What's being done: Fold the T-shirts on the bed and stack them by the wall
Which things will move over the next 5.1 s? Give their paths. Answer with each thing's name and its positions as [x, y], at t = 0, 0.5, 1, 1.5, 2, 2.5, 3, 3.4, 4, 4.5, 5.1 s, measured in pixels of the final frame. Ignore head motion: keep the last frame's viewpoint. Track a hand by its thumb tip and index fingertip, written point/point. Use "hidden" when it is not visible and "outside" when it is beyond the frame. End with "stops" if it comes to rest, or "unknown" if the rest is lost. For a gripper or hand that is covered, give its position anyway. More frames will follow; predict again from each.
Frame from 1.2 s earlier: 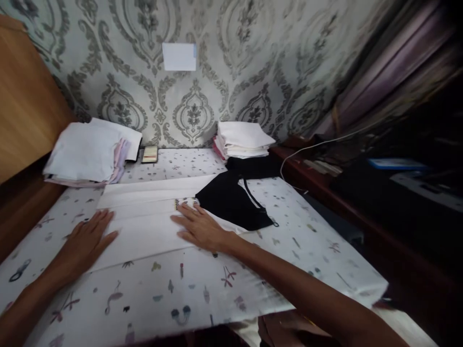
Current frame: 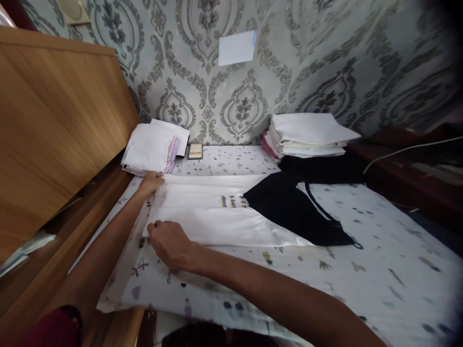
black and white T-shirt: [231, 207] [253, 209] [259, 208] [259, 209] [255, 211] [248, 207] [252, 207] [252, 207] [249, 206] [235, 209] [265, 218]
left hand: [163, 182]/[161, 181] [201, 162]/[198, 160] [231, 172]/[228, 168] [231, 200]/[229, 191] [207, 177]/[208, 171] [200, 176]/[202, 175] [213, 186]/[211, 177] [202, 182]/[197, 181] [203, 176]/[199, 174] [196, 164]/[195, 160] [281, 168]/[275, 168]
right hand: [157, 239]/[151, 237] [217, 234]/[218, 228] [250, 239]/[241, 225] [243, 224]/[245, 228] [239, 183]/[238, 182] [234, 175]/[232, 168] [219, 195]/[220, 184] [200, 251]/[205, 221] [216, 240]/[208, 238] [220, 244]/[208, 239] [338, 240]/[340, 244]

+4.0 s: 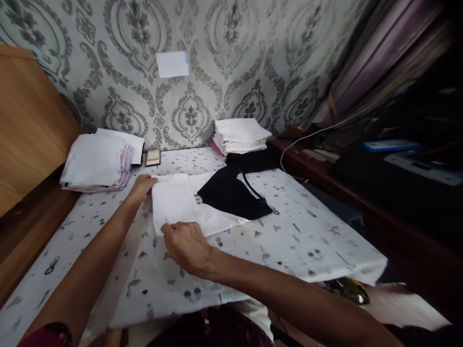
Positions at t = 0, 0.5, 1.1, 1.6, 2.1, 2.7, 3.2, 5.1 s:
black and white T-shirt: [201, 200] [186, 205] [217, 208] [216, 213] [216, 213] [216, 213] [214, 209] [195, 221]
left hand: [159, 181]/[153, 180] [145, 170]/[145, 167] [222, 164]/[218, 165] [226, 190]/[227, 184] [189, 182]/[186, 181] [187, 178]/[185, 177] [203, 245]/[208, 247] [157, 225]/[159, 223]
right hand: [170, 237]/[164, 237] [165, 237]/[154, 237] [256, 211]/[260, 214] [228, 183]/[220, 179] [208, 183]/[208, 175] [206, 186]/[206, 177] [207, 187]/[206, 178] [203, 187]/[204, 184]

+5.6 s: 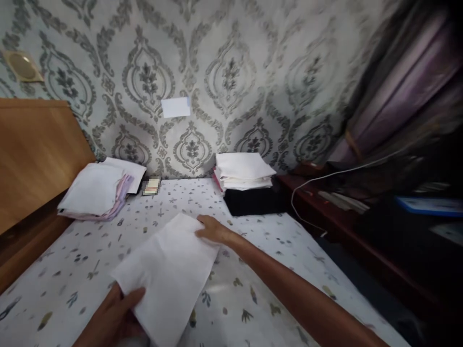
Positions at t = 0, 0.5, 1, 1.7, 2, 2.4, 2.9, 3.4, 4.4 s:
black and white T-shirt: [168, 273] [247, 170] [242, 162] stops
plain white T-shirt: [92, 188] [92, 188] [92, 188] [99, 182] [106, 190] [128, 215] [173, 257] [189, 268] [187, 234]
left hand: [150, 280]/[141, 267] [224, 170]/[217, 157] [217, 168]/[213, 161] [109, 179]/[109, 179] unknown
right hand: [199, 234]/[195, 228] [276, 167]/[279, 165] [243, 157]/[248, 148] [232, 165]/[232, 161] [209, 183]/[206, 179] [138, 207]/[108, 194] [218, 250]/[212, 231] [228, 250]/[229, 256] [266, 266]/[259, 263]

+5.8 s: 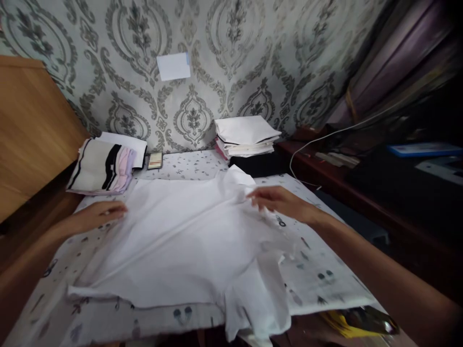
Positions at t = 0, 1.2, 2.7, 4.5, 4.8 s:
plain white T-shirt: [192, 246] [194, 239] [189, 225] [196, 246] [196, 246]
left hand: [123, 211]/[122, 212] [162, 196]/[166, 192] [264, 232]/[267, 227] [165, 285]/[173, 263] [174, 221]/[168, 205]
right hand: [249, 199]/[245, 202] [248, 200]/[249, 190] [294, 260]/[296, 245] [253, 275]/[248, 260] [198, 214]/[195, 205]

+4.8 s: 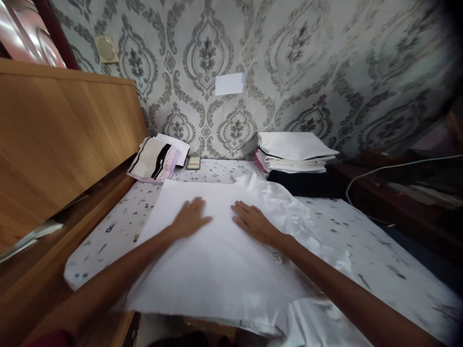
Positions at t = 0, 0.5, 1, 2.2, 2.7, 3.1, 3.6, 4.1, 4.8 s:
plain white T-shirt: [221, 246] [221, 246] [221, 246] [237, 232] [221, 247] [235, 256] [231, 253] [231, 253] [227, 255]
left hand: [210, 217]/[204, 202] [169, 195]/[165, 188] [221, 209]/[217, 197] unknown
right hand: [234, 217]/[229, 208] [267, 196]/[264, 189] [269, 206]/[260, 198] [290, 192]/[290, 192] [302, 233]/[297, 233] [304, 232]/[300, 236] [280, 209]/[282, 198] [287, 245]/[282, 234] [290, 227]/[286, 230]

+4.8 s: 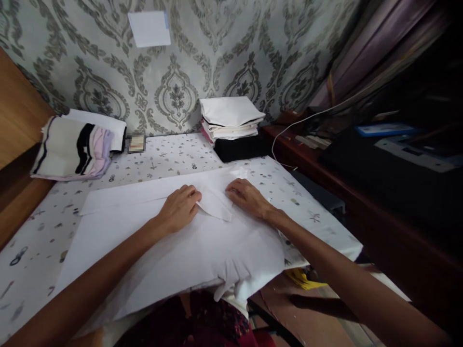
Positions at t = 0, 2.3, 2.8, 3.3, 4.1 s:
plain white T-shirt: [174, 236] [163, 207] [161, 208] [173, 207] [176, 207]
right hand: [229, 191]/[227, 194] [254, 183]/[253, 187] [257, 200]/[260, 202] [236, 187]/[233, 185] [215, 180]/[210, 179]

